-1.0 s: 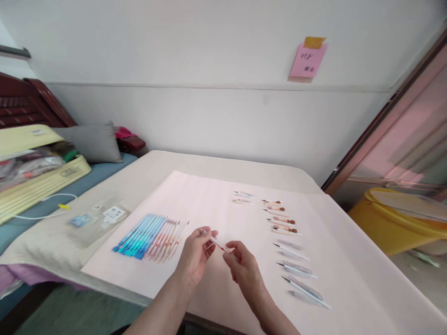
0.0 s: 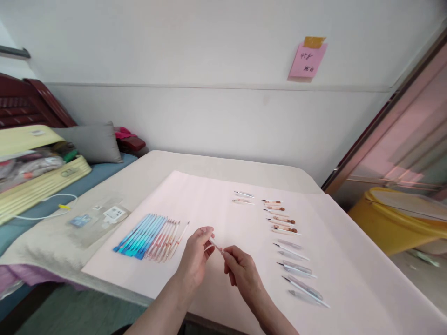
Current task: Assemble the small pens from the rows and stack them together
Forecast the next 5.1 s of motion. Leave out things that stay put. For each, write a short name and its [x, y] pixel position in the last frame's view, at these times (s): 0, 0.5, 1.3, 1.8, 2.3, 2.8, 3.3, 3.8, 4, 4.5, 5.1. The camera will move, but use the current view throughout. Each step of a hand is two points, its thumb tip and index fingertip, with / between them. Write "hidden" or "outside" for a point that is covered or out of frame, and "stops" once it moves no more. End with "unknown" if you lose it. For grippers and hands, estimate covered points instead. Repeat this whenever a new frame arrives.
left hand: [211, 229]/[212, 231] [211, 231]/[211, 229] [211, 232]/[207, 227] [210, 230]/[206, 225] [210, 231]/[206, 226] [210, 231]/[207, 225] [220, 238]/[219, 237] [219, 233]/[220, 236] [219, 233]/[221, 238] [220, 234]/[222, 238] [217, 232]/[217, 235]
right hand: [225, 251]/[222, 261] [225, 251]/[223, 261] [225, 251]/[223, 261] [224, 251]/[223, 261] [225, 251]/[224, 262] [226, 253]/[220, 263] [227, 249]/[224, 260] [229, 249]/[228, 261] [229, 249]/[228, 261] [229, 249]/[229, 260] [222, 272]/[222, 272]

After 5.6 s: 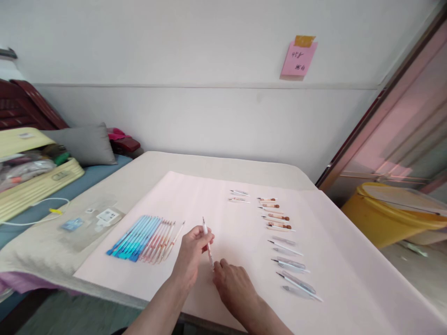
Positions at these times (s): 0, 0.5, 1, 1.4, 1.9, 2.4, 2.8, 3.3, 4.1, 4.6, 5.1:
pink and white pen: [208, 244] [214, 244] [219, 246] [209, 236] [184, 222] [178, 231] [186, 225] [184, 224] [177, 238] stops
peach patterned pen barrel: [238, 199] [238, 199] [238, 199] [238, 199] [238, 199] [238, 199] [238, 199] [238, 199] [238, 199] [233, 201] [216, 244]
white pen grip tip: [230, 200] [230, 200] [230, 200] [230, 200] [230, 200] [230, 200] [230, 200] [230, 200] [230, 200] [229, 202] [213, 244]
left hand: [213, 233]/[213, 233] [216, 235]/[216, 234] [220, 240]/[221, 239] [210, 232]/[210, 230] [185, 216]/[183, 213] [183, 226]/[183, 223] [186, 233]/[184, 232] [181, 231]/[183, 232] [210, 240]/[211, 238] [212, 253]/[213, 248] [191, 242]/[197, 241]
right hand: [221, 274]/[217, 273] [221, 275]/[217, 273] [221, 275]/[216, 273] [222, 276]/[216, 273] [222, 276]/[217, 273] [222, 276]/[217, 273] [222, 276]/[217, 274] [222, 276]/[217, 274] [232, 218]/[230, 218] [234, 203]/[233, 202] [225, 248]/[217, 245]

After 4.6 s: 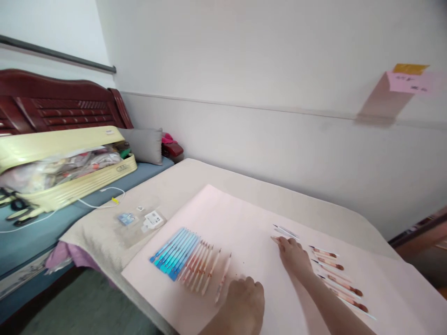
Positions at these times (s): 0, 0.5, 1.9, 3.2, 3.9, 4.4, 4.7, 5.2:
peach patterned pen barrel: [281, 241] [264, 295] [282, 305] [282, 305] [282, 305] [282, 305] [282, 305] [269, 299]
white pen grip tip: [275, 239] [258, 292] [260, 291] [251, 278] [255, 280] [274, 302] [272, 301] [240, 262]
thin white pen refill: hidden hidden [267, 303] [263, 307] [268, 308] [279, 319] [280, 322] [252, 280]
left hand: [261, 308]/[260, 299] [237, 282]/[241, 282] [262, 285]/[260, 285] [258, 276]/[254, 277] [264, 280]/[259, 284] [287, 308]/[279, 311] [281, 303]/[277, 305] [245, 265]/[244, 265]
right hand: [283, 245]/[280, 241] [275, 306]/[263, 295] [291, 326]/[283, 318] [289, 333]/[281, 331] [289, 331]/[282, 330] [289, 325]/[281, 319] [296, 317]/[289, 317] [283, 312]/[275, 311]

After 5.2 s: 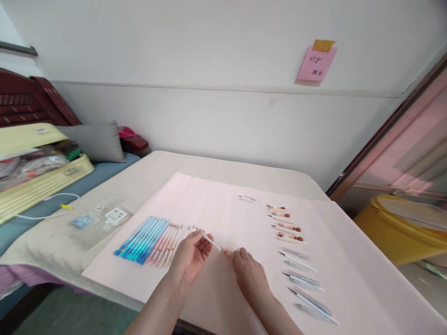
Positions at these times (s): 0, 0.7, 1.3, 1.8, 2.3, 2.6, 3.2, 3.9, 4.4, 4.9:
white pen grip tip: [199, 231] [199, 231] [207, 234] [209, 234] [208, 234] [210, 234] [212, 236] [214, 239] stops
left hand: [203, 231]/[202, 232] [203, 230]/[202, 233] [213, 232]/[213, 239] [215, 234]/[217, 240] [216, 234]/[217, 240] [215, 234]/[217, 239] [218, 236]/[218, 242] [222, 241]/[219, 246] [221, 240]/[218, 241] [221, 241]/[218, 240]
right hand: [240, 260]/[235, 261] [236, 265]/[232, 267] [236, 264]/[232, 268] [235, 260]/[230, 261] [238, 267]/[229, 257] [236, 261]/[229, 256] [234, 259]/[227, 265] [229, 261]/[228, 269] [229, 261]/[230, 272] [229, 262]/[230, 274]

